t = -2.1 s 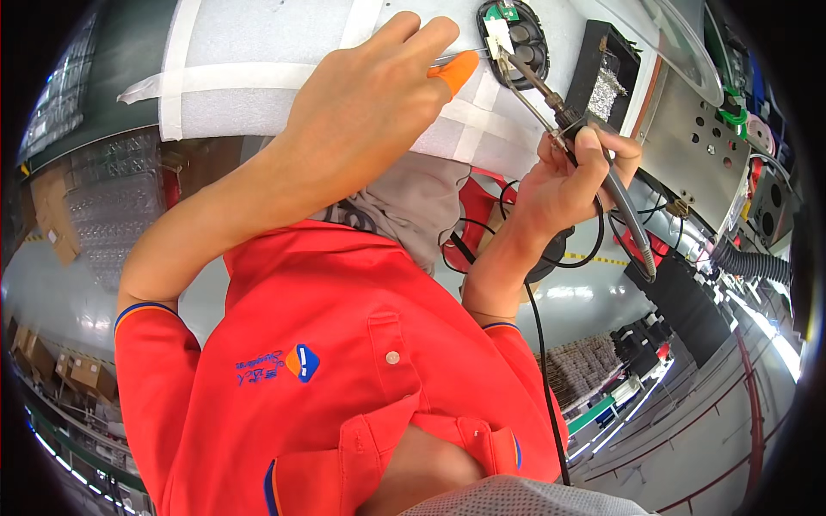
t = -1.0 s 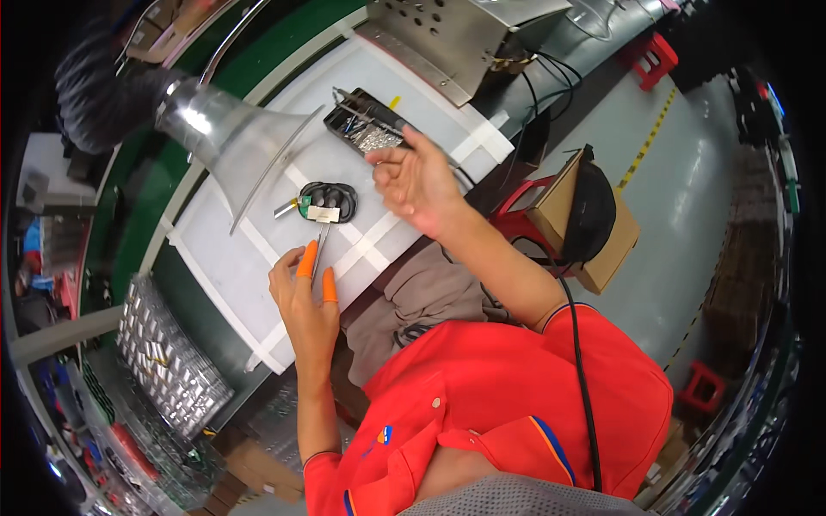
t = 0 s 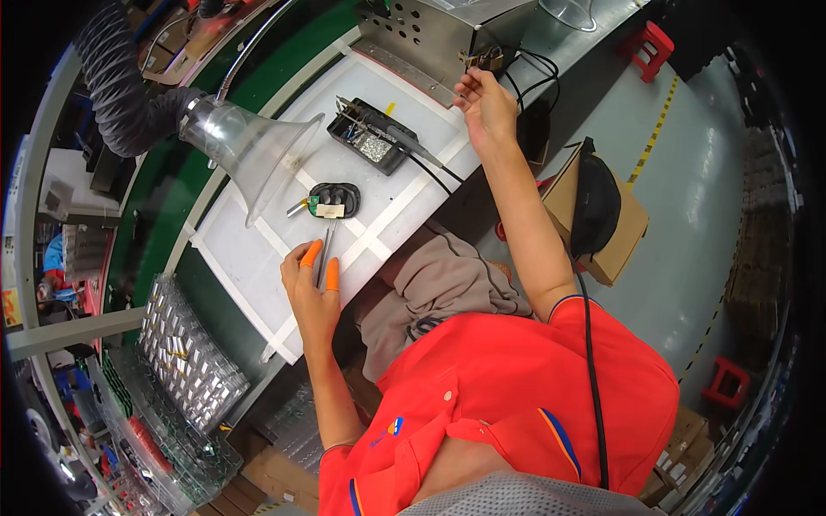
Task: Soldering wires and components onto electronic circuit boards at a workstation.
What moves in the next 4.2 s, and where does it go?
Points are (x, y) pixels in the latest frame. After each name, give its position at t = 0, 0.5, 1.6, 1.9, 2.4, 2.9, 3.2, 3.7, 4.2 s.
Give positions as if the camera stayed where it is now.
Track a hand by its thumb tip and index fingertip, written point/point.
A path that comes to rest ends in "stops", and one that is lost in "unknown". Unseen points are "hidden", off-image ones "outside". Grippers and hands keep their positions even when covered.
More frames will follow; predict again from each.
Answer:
metal box door: (503, 35) (503, 35) (505, 36) (498, 32) (508, 51) (531, 49) stops
padlock with bunch of keys: (483, 59) (481, 60) (488, 60) (480, 57) (515, 66) (533, 74) stops
left hand: (333, 263)/(320, 245) (333, 262)/(321, 245) (331, 264)/(321, 247) (330, 261)/(319, 244) (334, 264)/(323, 247) (381, 243)/(380, 218) (502, 136)/(489, 83) (576, 102)/(557, 62) outside
right hand: (475, 69)/(469, 73) (461, 71)/(461, 79) (480, 73)/(475, 72) (472, 64)/(469, 68) (508, 79)/(510, 87) (513, 106)/(501, 96) (454, 101)/(483, 76) (477, 52)/(493, 33) (474, 31)/(474, 33)

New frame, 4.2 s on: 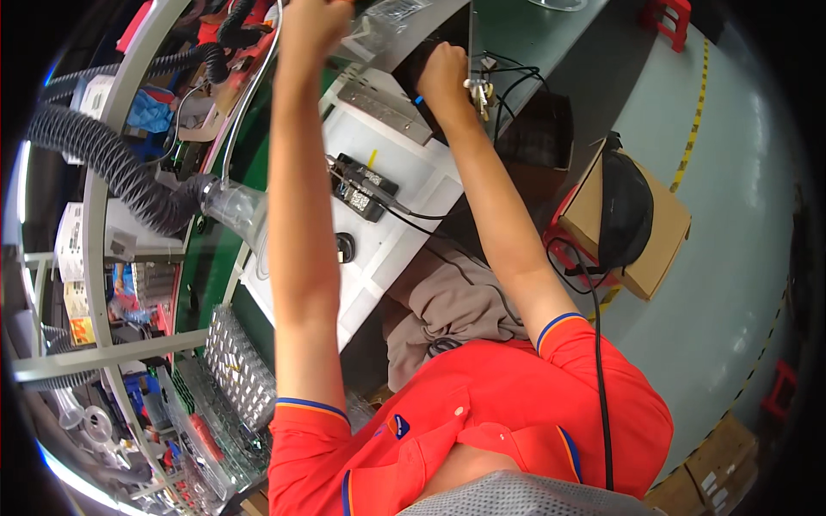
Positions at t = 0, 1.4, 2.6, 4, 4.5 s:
metal box door: (472, 62) (472, 62) (454, 57) (439, 52) (448, 54)
padlock with bunch of keys: (480, 95) (480, 95) (451, 94) (422, 85) (428, 95)
left hand: outside (323, 44)/(324, 38) (332, 38)/(338, 35) (331, 34)/(332, 36) (330, 33)/(328, 40)
right hand: (421, 57)/(422, 60) (405, 67)/(400, 60) (441, 117)/(451, 118) (399, 107)/(408, 108) (412, 115)/(419, 110)

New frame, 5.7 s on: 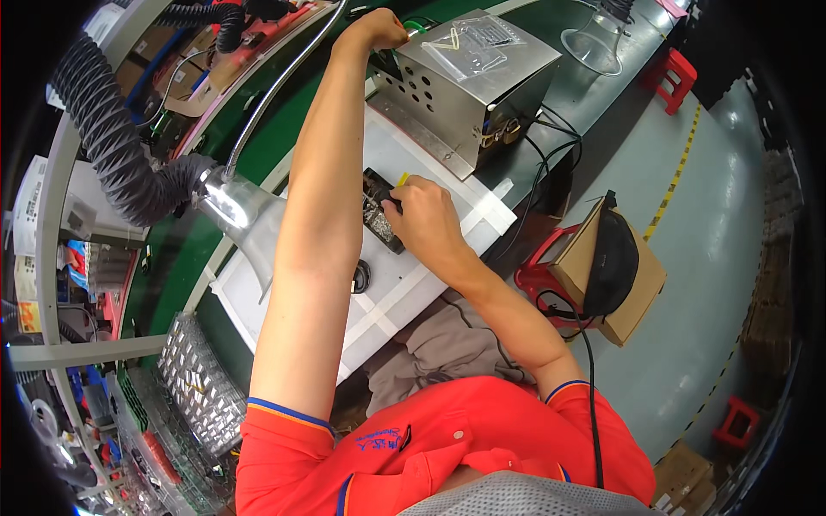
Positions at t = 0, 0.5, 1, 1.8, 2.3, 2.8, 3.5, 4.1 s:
soldering iron with grey handle: (394, 203) (390, 200) (405, 224) (453, 221) (444, 182) (456, 189) (444, 194) (441, 204)
left hand: (392, 40)/(390, 45) outside (415, 273)/(429, 265) (461, 267)/(462, 261) unknown
right hand: (390, 204)/(397, 198) (385, 197)/(392, 190) (423, 224)/(431, 211) (488, 225)/(476, 186) (454, 167)/(460, 162) (468, 179)/(472, 179) (450, 184)/(457, 180) (450, 195)/(452, 188)

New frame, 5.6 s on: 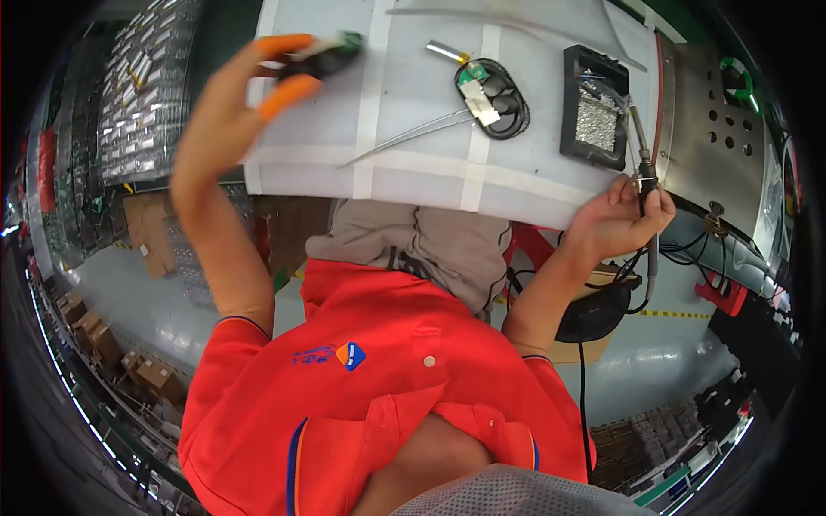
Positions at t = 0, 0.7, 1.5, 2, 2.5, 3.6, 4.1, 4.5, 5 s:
soldering iron with grey handle: (648, 188) (634, 217) (487, 142) (481, 123) (501, 148) (491, 137) stops
black oval housing with green circuit board: (319, 58) (388, 80) stops
small silver battery with yellow tape: hidden hidden (317, 103) (386, 133) (355, 71) (366, 64) stops
left hand: (306, 76)/(306, 36) (165, 97)/(154, 87) (329, 116)/(330, 90) (405, 150)/(407, 130) (379, 78)/(375, 66) (392, 63)/(384, 58) stops
right hand: (659, 195)/(656, 191) (648, 234)/(639, 203) (489, 166)/(493, 128) (428, 132)/(468, 86) (478, 141)/(506, 125) (471, 122)/(506, 125) (463, 114)/(497, 117) (474, 117)/(506, 119) (465, 114)/(500, 119)

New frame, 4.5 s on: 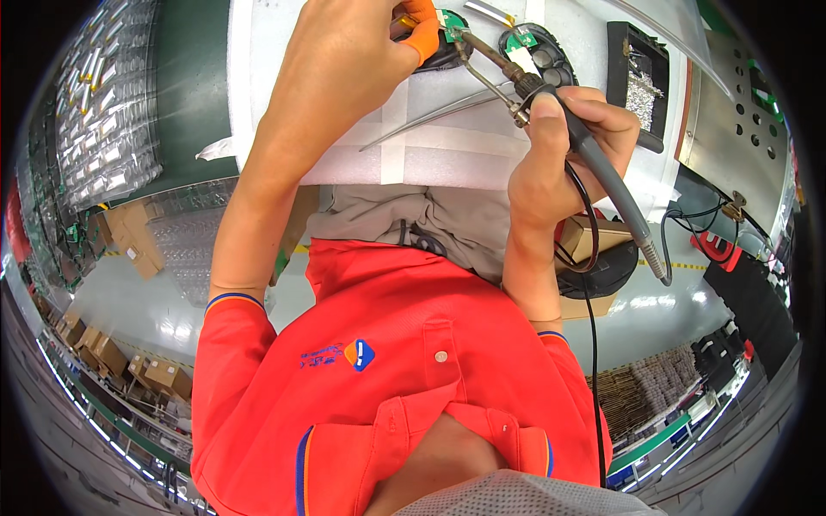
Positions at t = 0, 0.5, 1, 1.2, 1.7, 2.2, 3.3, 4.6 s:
soldering iron with grey handle: (560, 119) (557, 119) (593, 121) (626, 171) (645, 182) (652, 201) (661, 179) (559, 134)
black oval housing with green circuit board: (438, 41) (438, 41) (425, 24) (344, 2) hidden hidden hidden hidden
small silver battery with yellow tape: (401, 22) (401, 26) (379, 12) hidden hidden hidden hidden hidden
small silver battery with yellow tape: hidden hidden hidden hidden hidden hidden (86, 92) (438, 120)
left hand: (432, 20)/(419, 15) (434, 25)/(423, 18) (399, 17)/(391, 8) outside unknown
right hand: (539, 98)/(576, 105) (530, 94)/(569, 105) (584, 102)/(612, 116) (616, 144)/(634, 157) (645, 170)/(654, 178) (649, 190)/(658, 199) (672, 177)/(673, 181) (490, 131)/(536, 85)

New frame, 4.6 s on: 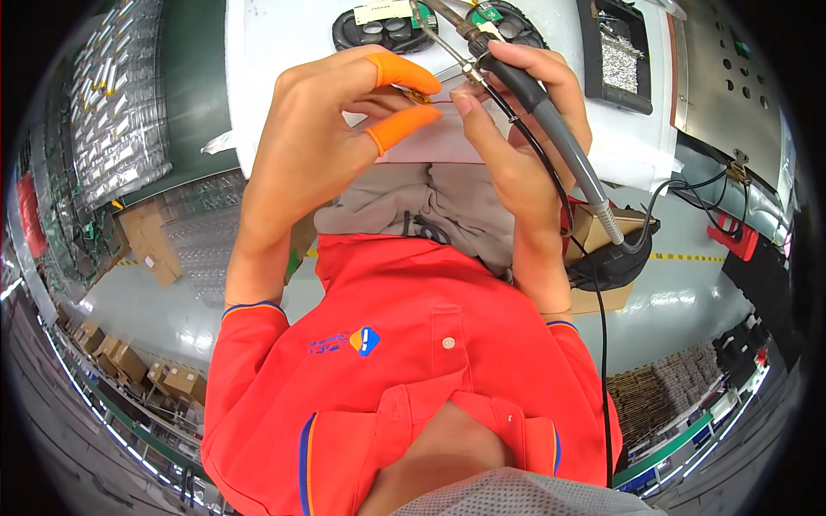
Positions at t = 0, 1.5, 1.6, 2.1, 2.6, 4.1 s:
soldering iron with grey handle: (528, 93) (530, 85) (529, 84) (527, 81) (535, 87) (666, 153)
small silver battery with yellow tape: (405, 93) (362, 15) (361, 14) (362, 11) hidden hidden
left hand: (422, 108)/(427, 79) (391, 6)/outside (395, 3)/outside (398, 5)/outside unknown
right hand: (460, 100)/(494, 46) (494, 66)/(533, 68) (495, 67)/(535, 68) (490, 63)/(528, 66) (504, 68)/(540, 71) (670, 151)/(673, 162)

